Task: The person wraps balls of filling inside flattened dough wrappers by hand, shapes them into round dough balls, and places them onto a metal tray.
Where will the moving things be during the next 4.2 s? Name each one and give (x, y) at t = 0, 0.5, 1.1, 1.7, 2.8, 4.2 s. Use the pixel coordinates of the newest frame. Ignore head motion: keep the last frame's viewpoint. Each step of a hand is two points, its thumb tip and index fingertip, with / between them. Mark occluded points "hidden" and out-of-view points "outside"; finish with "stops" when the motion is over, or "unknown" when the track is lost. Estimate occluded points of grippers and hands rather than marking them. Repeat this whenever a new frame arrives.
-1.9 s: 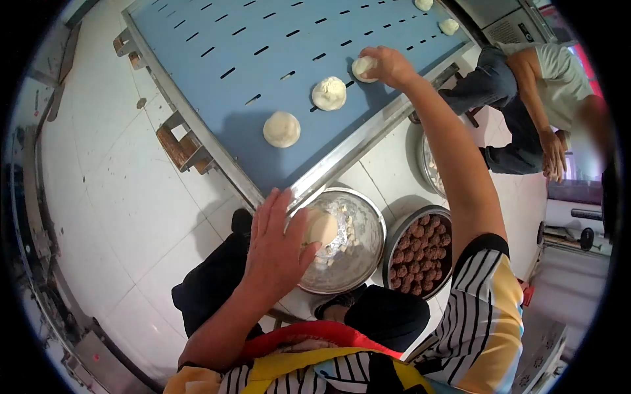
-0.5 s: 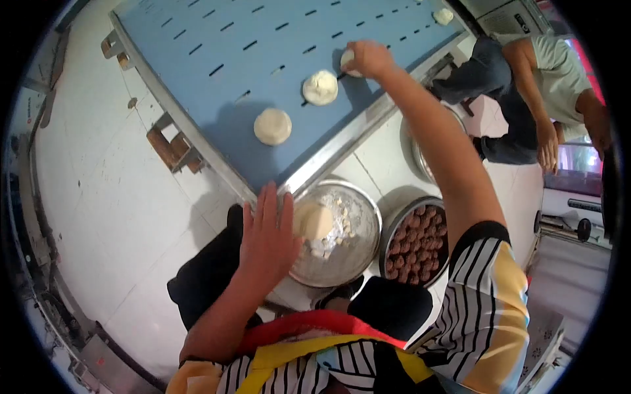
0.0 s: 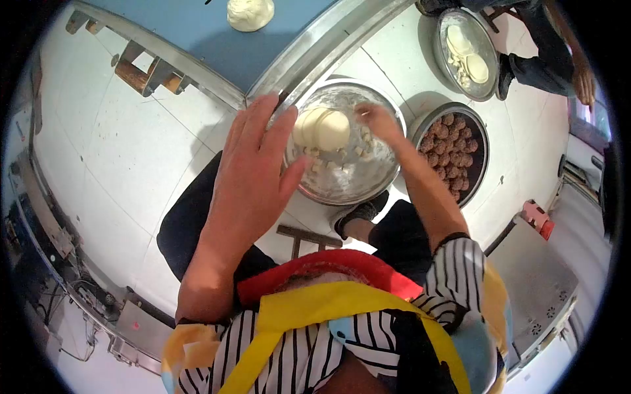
round white dough wrapper: (331, 130) (328, 134) (363, 203) (448, 256) (451, 251) (352, 324)
brown ball of filling: hidden hidden hidden hidden (436, 222) (345, 263)
left hand: (299, 162)/(291, 111) (292, 193)/(287, 152) (313, 202)/(310, 162) (401, 204)/(431, 194) (416, 181)/(448, 190) (351, 271)/(351, 240)
right hand: (353, 117)/(356, 108) (335, 134)/(331, 114) (367, 188)/(364, 177) (485, 197)/(490, 188) (434, 239)/(448, 220) (364, 248)/(368, 246)

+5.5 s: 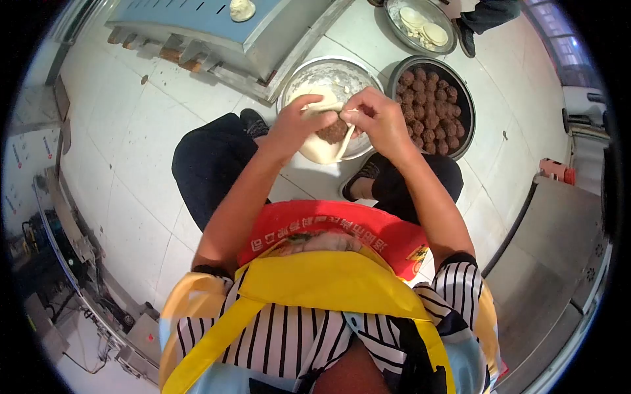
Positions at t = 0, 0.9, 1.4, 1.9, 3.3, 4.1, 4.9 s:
round white dough wrapper: (324, 134) (337, 129) (342, 132) (350, 133) (331, 133) (331, 116) (321, 129)
brown ball of filling: (331, 128) (337, 130) (344, 138) (348, 135) (331, 127) (337, 105) hidden
left hand: (329, 114)/(325, 105) (334, 123)/(336, 108) (343, 125)/(342, 111) (353, 128)/(354, 114) (335, 127)/(341, 112) (313, 104)/(322, 93) (305, 85)/(331, 105)
right hand: (344, 115)/(347, 113) (347, 130)/(347, 123) (357, 134)/(365, 130) (361, 132)/(365, 130) (340, 132)/(342, 127) (348, 108)/(349, 104) (325, 134)/(327, 125)

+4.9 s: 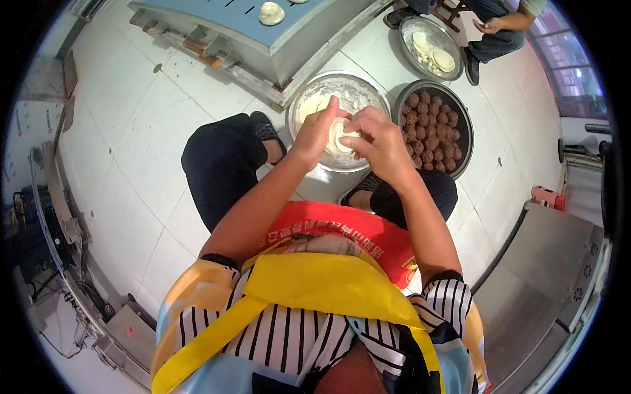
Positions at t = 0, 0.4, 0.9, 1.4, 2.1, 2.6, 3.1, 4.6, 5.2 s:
round white dough wrapper: (341, 137) (333, 135) (336, 130) (349, 130) (349, 130) (352, 127) (349, 124) (345, 128) (338, 133)
left hand: (331, 95)/(350, 117) (330, 87)/(349, 118) (320, 95)/(343, 110) (341, 92)/(356, 108) (341, 83)/(363, 101) (335, 91)/(360, 103) (332, 89)/(350, 97) (325, 95)/(343, 103) (324, 95)/(345, 109)
right hand: (346, 141)/(349, 134) (340, 133)/(347, 121) (336, 133)/(343, 104) (335, 125)/(342, 109) (334, 121)/(338, 101) (335, 123)/(339, 93) (331, 116)/(335, 95) (328, 120)/(323, 106) (322, 124)/(327, 97)

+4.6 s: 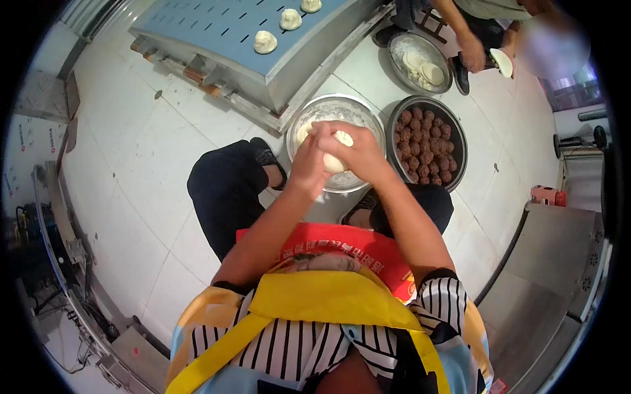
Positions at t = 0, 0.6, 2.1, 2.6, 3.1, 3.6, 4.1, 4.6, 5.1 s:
round white dough wrapper: (337, 151) (331, 156) (332, 133) (329, 140) (349, 133) (343, 128) (341, 131) (332, 133) (328, 133)
left hand: (318, 122)/(334, 127) (317, 122)/(337, 133) (329, 151)/(348, 143) (300, 119)/(339, 125) (318, 110)/(351, 120) (310, 101)/(343, 110) (314, 102)/(351, 120) (305, 101)/(346, 120) (304, 101)/(339, 110)
right hand: (320, 145)/(316, 132) (315, 149)/(319, 123) (342, 123)/(349, 135) (359, 121)/(358, 105) (326, 157)/(345, 115) (322, 137)/(338, 110) (320, 145)/(333, 117) (315, 154)/(324, 113) (311, 151)/(322, 110)

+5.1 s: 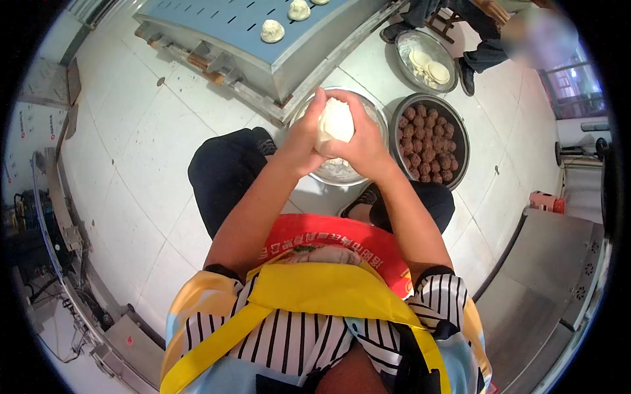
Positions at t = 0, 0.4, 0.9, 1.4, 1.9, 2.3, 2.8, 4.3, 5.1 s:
round white dough wrapper: (335, 123) (328, 122) (327, 122) (320, 129) (328, 122) (365, 10) outside stops
left hand: (313, 90)/(347, 101) (302, 91)/(340, 101) (304, 94)/(337, 104) (289, 89)/(333, 100) (299, 86)/(337, 96) (263, 24)/(265, 30) (246, 36)/(242, 36) stops
right hand: (317, 141)/(330, 100) (313, 139)/(322, 98) (308, 136)/(319, 93) (317, 156)/(315, 98) (336, 147)/(319, 104) (364, 21)/outside outside outside (277, 16)/outside

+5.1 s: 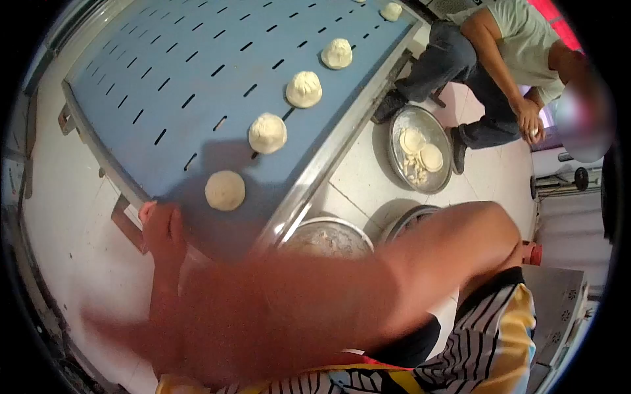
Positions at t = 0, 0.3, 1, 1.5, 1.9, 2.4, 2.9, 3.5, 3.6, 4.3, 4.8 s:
round white dough wrapper: (306, 263) (306, 263) (305, 261) (305, 261) (314, 269) (335, 316) (332, 305) (332, 305) (334, 305) (342, 345) (328, 356)
brown ball of filling: hidden hidden hidden hidden hidden hidden hidden (411, 269) (413, 270) (363, 386) outside
left hand: (176, 210)/(178, 208) (180, 214)/(174, 205) (292, 371)/(287, 356) (287, 373)/(283, 347) (288, 374)/(286, 350) (298, 351)/(342, 329) (339, 328)/(364, 315) (342, 307)/(359, 298) (345, 308)/(362, 298) (343, 383)/(365, 362) outside/(341, 393)
right hand: (240, 314)/(173, 274) outside (314, 285)/(305, 268) (311, 270)/(304, 261) (320, 284)/(317, 280) (380, 355)/(376, 338) (420, 282)/(426, 276) (407, 270)/(416, 265) (409, 272)/(418, 265) (363, 393)/(372, 378) (364, 379)/(359, 377)

